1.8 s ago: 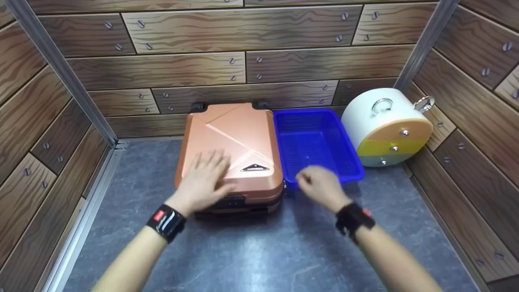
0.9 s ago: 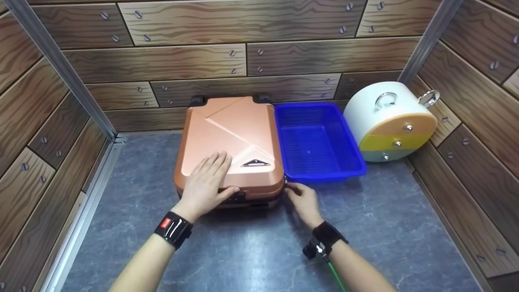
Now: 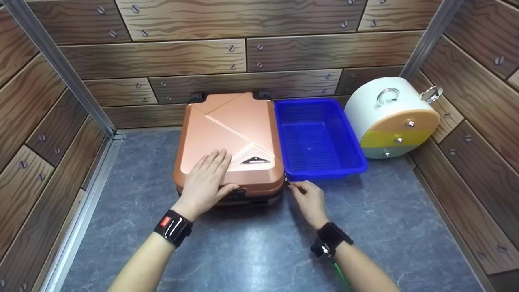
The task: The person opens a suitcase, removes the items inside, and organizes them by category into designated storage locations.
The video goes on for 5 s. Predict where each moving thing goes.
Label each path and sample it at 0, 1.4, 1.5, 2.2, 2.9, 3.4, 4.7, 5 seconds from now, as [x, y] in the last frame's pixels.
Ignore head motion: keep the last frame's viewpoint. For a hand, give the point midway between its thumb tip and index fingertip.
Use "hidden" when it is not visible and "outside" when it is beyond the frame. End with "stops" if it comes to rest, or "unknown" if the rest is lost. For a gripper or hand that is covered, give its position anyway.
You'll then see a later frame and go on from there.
right hand: [296, 187] [288, 204] [289, 204] [291, 204] [288, 206] [280, 209] [244, 213] [259, 197]

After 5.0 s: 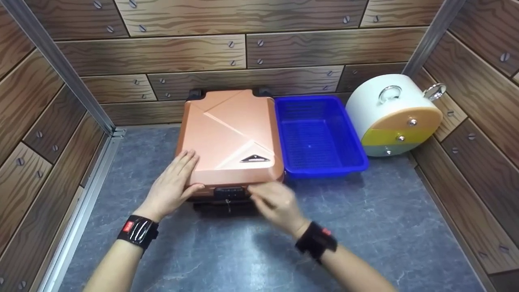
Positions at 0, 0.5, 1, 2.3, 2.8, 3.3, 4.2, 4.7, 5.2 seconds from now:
right hand: [258, 195] [256, 174] stops

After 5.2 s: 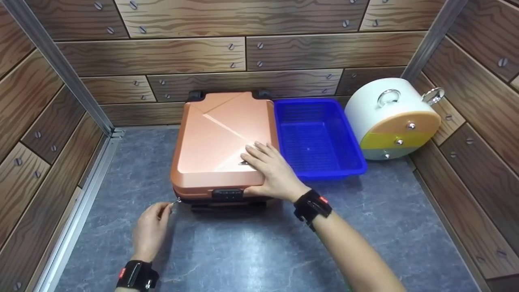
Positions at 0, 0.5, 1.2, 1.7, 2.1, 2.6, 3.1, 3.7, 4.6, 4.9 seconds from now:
rose-gold hard-shell suitcase: [226, 145] [227, 146] [226, 145] [226, 146] [226, 145] [226, 146] [226, 146] [223, 148] [212, 156] [208, 157]
left hand: [182, 208] [178, 201] [177, 185] [179, 172] [179, 168] [187, 141] unknown

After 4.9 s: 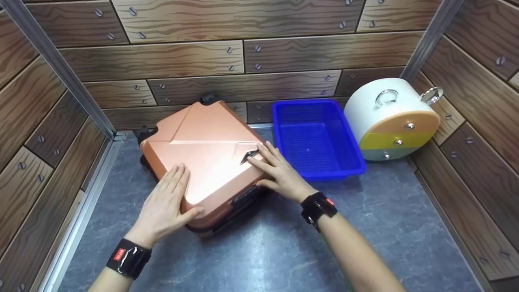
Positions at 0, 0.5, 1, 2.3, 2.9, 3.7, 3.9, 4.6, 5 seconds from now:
rose-gold hard-shell suitcase: [207, 159] [203, 157] [205, 152] [203, 147] [211, 144] stops
left hand: [205, 192] [211, 197] [229, 185] [172, 156] [189, 158] [195, 162] [211, 177] [243, 199] [237, 196]
right hand: [261, 174] [266, 163] [265, 167] [252, 173] [267, 165] [250, 162] unknown

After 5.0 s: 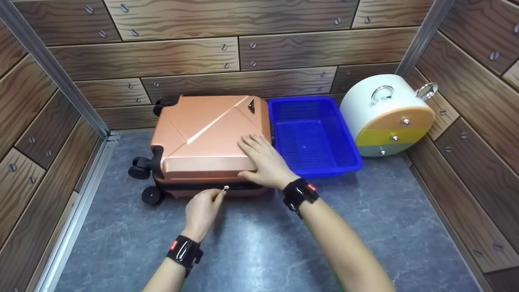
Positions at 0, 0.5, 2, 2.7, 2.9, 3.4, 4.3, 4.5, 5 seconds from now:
left hand: [234, 194] [226, 195] [170, 194] [158, 182] [157, 181] [150, 179] [196, 163] [196, 164] [198, 171]

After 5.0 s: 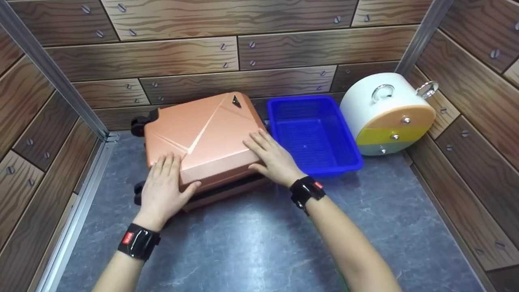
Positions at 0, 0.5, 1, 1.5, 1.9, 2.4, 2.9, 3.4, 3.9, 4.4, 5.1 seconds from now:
rose-gold hard-shell suitcase: [204, 144] [200, 149] [203, 148] [203, 147] [207, 144] [215, 141] [219, 140] stops
left hand: [199, 172] [208, 180] [183, 163] [173, 164] [196, 173] [220, 170] [234, 167] [238, 175] [265, 206] [254, 200] [245, 204]
right hand: [254, 157] [265, 146] [235, 182] [240, 176] [261, 164] [262, 156] [268, 155] [245, 153] [245, 154] [243, 160] [243, 161]

